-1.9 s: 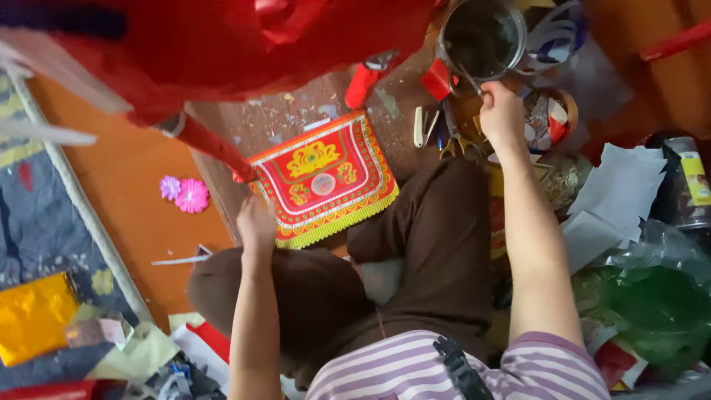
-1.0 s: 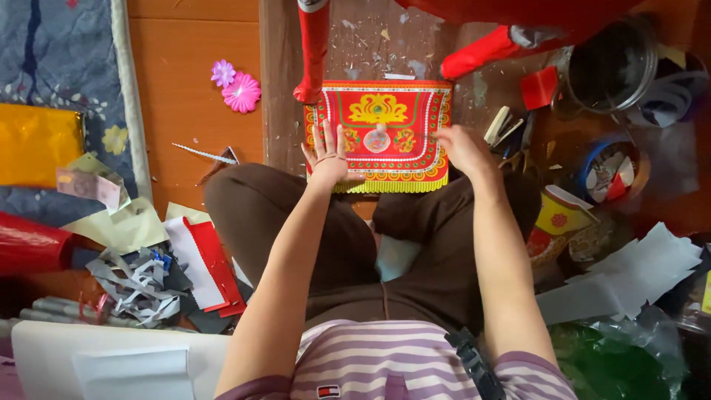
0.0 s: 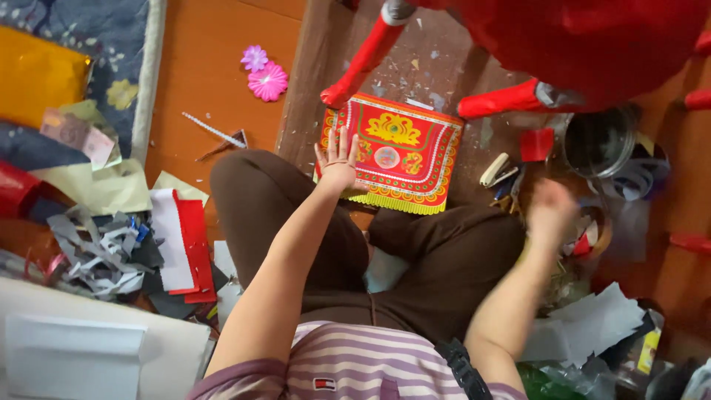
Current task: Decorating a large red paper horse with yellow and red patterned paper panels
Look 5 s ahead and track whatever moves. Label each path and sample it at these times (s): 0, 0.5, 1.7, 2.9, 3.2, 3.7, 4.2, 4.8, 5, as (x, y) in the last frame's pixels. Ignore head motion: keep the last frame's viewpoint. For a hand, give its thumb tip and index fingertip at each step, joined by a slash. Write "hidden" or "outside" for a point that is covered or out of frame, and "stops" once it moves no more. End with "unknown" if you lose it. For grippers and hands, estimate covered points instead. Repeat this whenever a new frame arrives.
yellow and red shaped paper piece with white back: (527, 271) (527, 271) (527, 271) (500, 270) (519, 292) (491, 378) stops
left hand: (370, 192)/(356, 136) (358, 180)/(353, 138) (355, 204)/(355, 189) (347, 216)/(348, 200) stops
right hand: (540, 189)/(541, 182) (584, 174)/(586, 168) (530, 163)/(560, 146) (518, 312)/(554, 324) (542, 334)/(583, 343) (541, 373)/(576, 377) (511, 255)/(522, 256) (505, 288)/(521, 288) (524, 291)/(531, 290)

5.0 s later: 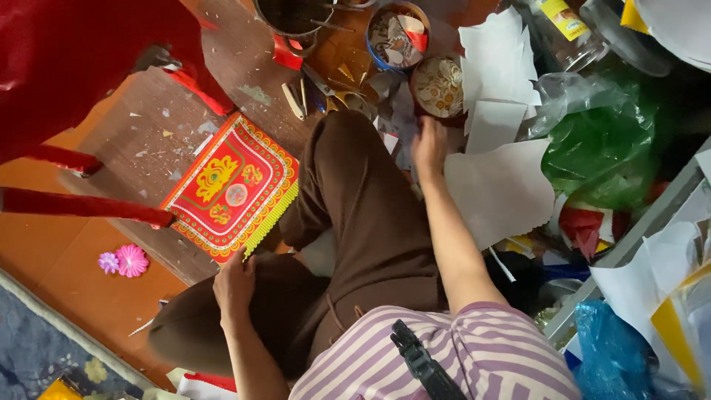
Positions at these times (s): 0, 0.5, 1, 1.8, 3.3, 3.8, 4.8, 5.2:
grey paper cutout: hidden hidden hidden hidden (232, 234) (204, 204) (208, 203) (202, 209)
left hand: (252, 258)/(244, 249) (252, 258)/(245, 250) (253, 257)/(244, 249) (253, 259)/(246, 250) (236, 211)/(233, 206) (204, 195)/(195, 182) (233, 190)/(205, 168) (263, 238)/(246, 229)
right hand: (418, 125)/(422, 117) (369, 102)/(372, 89) (408, 139)/(409, 136) (419, 133)/(421, 137) (254, 220)/(248, 213) (249, 194)/(251, 189) (276, 216)/(283, 212) (244, 145)/(254, 133)

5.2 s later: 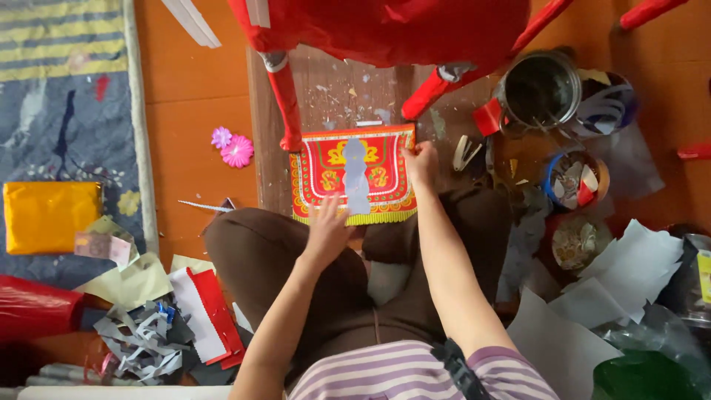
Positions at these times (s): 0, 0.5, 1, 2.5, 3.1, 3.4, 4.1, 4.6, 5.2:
large red paper horse: (389, 28) (389, 28) (389, 28) (389, 28) (389, 28) outside outside outside outside
red and yellow fringed paper panel: (354, 174) (356, 174) (363, 181) (399, 76) (400, 71) (397, 79) (398, 82) (394, 86) (379, 92)
left hand: (355, 228)/(350, 210) (352, 222)/(351, 209) (341, 212)/(333, 182) (292, 42)/(283, 48) (365, 18)/(367, 10) outside outside outside (283, 60)/(256, 63)
right hand: (399, 150)/(413, 148) (413, 152)/(413, 148) (417, 163)/(415, 157) (526, 33)/(516, 52) (523, 30)/(516, 39) (520, 37)/(515, 45) (534, 21)/(532, 27) (527, 34)/(535, 30) (457, 42)/outside

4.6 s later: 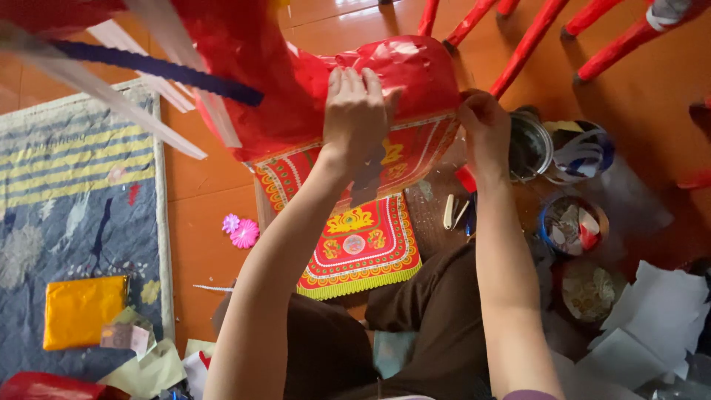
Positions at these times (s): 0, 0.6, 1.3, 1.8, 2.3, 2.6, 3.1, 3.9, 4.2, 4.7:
large red paper horse: (322, 94) (310, 102) (306, 96) (316, 96) (326, 97) (326, 97) (330, 93) (322, 97) stops
red and yellow fringed paper panel: (361, 164) (341, 174) (343, 169) (344, 174) (357, 168) (357, 168) (357, 168) (357, 168) (350, 174) (319, 196)
left hand: (401, 90)/(366, 71) (244, 170)/(223, 176) (250, 150)/(240, 157) (258, 150)/(169, 107) (253, 166)/(187, 131) (349, 174)/(348, 153) (389, 87)/(358, 62) (396, 84)/(381, 36) (253, 192)/(244, 185) (286, 210)/(276, 204)
right hand: (458, 113)/(462, 110) (382, 136)/(384, 106) (308, 139)/(306, 75) (298, 142)/(309, 75) (415, 105)/(406, 80) (386, 169)/(378, 152) (462, 122)/(476, 97) (440, 175)/(445, 161) (421, 182)/(438, 156) (407, 190)/(422, 164)

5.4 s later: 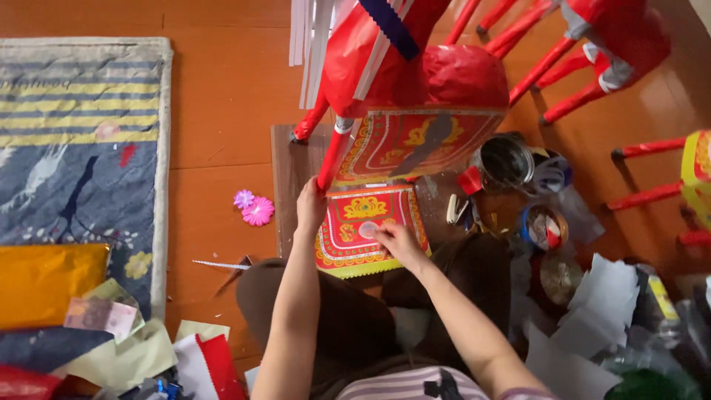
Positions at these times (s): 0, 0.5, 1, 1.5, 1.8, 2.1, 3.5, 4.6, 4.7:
large red paper horse: (411, 72) (458, 68) (464, 75) (343, 105) (369, 104) (376, 107) (364, 102) stops
thin glue brush: hidden hidden hidden hidden hidden hidden (450, 228) (385, 231) (390, 266)
left hand: (330, 198)/(319, 176) (366, 225)/(356, 212) (328, 193)/(330, 197) (311, 200)/(281, 184) (330, 206)/(320, 198) (331, 205)/(322, 201) (345, 264)/(332, 225) stops
right hand: (372, 233)/(372, 237) (348, 103)/(380, 89) (375, 98)/(381, 111) (427, 146)/(418, 135) (439, 124)/(447, 117) (459, 126)/(460, 103) (466, 235)/(457, 227) (409, 250)/(399, 240) (419, 273)/(408, 266)

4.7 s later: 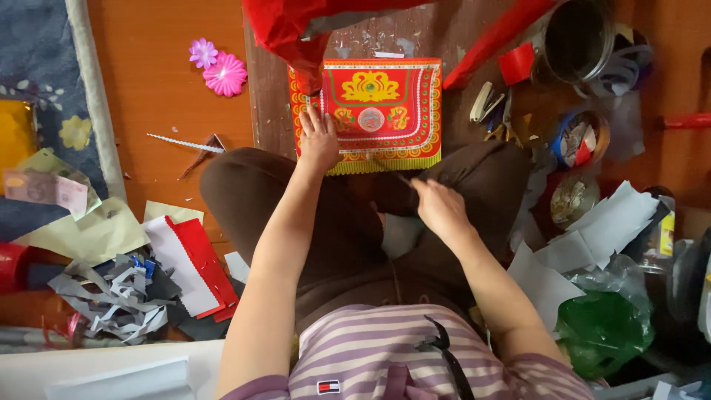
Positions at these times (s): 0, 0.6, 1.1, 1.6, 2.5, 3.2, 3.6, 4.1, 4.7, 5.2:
grey paper cutout: hidden hidden hidden hidden hidden hidden (542, 214) (447, 168) (361, 129) (370, 109)
thin glue brush: (392, 172) (424, 152) (583, 72) (576, 78) (576, 78) (576, 78) (576, 78) hidden hidden hidden
left hand: (343, 161)/(326, 115) (341, 153)/(326, 112) (342, 135)/(336, 104) (345, 135)/(338, 113) (356, 157)/(351, 143) (353, 160)/(349, 146) (365, 164)/(367, 153) (435, 185)/(433, 149) (362, 107)/(356, 99) (357, 78)/(351, 64)
right hand: (425, 191)/(413, 179) (447, 159)/(440, 150) (597, 96)/(596, 91) (547, 185)/(546, 189) (539, 205)/(540, 207) (538, 184)/(538, 190) (567, 193)/(572, 194) (436, 173)/(432, 164) (366, 144)/(371, 133) (365, 130)/(371, 127)

